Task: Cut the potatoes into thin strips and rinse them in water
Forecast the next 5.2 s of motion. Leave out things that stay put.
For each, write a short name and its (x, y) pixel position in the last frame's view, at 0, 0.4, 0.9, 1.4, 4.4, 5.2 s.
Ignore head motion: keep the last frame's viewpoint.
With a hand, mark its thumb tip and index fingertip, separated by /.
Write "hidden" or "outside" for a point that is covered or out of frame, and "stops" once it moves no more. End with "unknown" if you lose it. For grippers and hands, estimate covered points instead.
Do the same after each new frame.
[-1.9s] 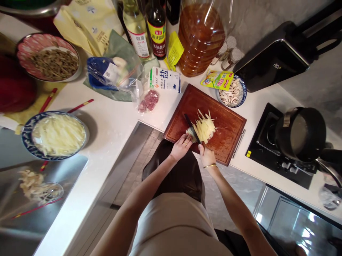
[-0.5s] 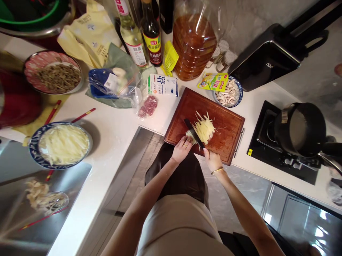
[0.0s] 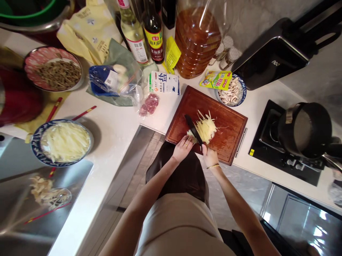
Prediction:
right hand: (203, 145)/(202, 149) (204, 149)/(204, 152) (201, 143)/(201, 147) (203, 152)/(205, 155) (203, 145)/(202, 148) (203, 154)/(205, 157)

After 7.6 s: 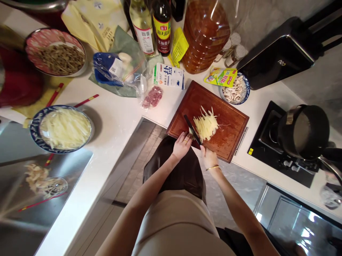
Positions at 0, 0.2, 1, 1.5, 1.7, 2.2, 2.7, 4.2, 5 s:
black kitchen knife: (193, 130) (199, 124) (194, 128) (196, 127) (194, 128) (199, 122) (194, 129) stops
right hand: (201, 145)/(202, 149) (205, 138)/(203, 145) (202, 143)/(204, 147) (204, 143)/(204, 147) (203, 145)/(204, 149) (205, 137)/(202, 143) (203, 145)/(204, 149) (200, 140)/(200, 145) (200, 145)/(201, 146)

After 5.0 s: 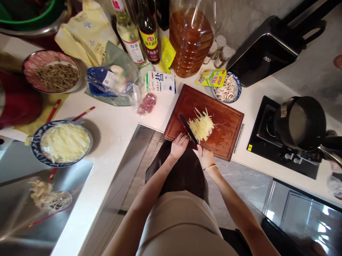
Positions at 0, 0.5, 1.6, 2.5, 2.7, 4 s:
black kitchen knife: (189, 129) (189, 125) (188, 129) (186, 130) (193, 124) (200, 128)
left hand: (188, 141)/(191, 138) (188, 141)/(191, 138) (187, 140)/(190, 139) (187, 142)/(190, 139) (187, 141)/(190, 139) (184, 138)/(185, 132)
right hand: (198, 146)/(199, 147) (197, 140)/(196, 145) (197, 145)/(198, 147) (195, 145)/(197, 148) (200, 140)/(197, 146) (203, 136)/(203, 140)

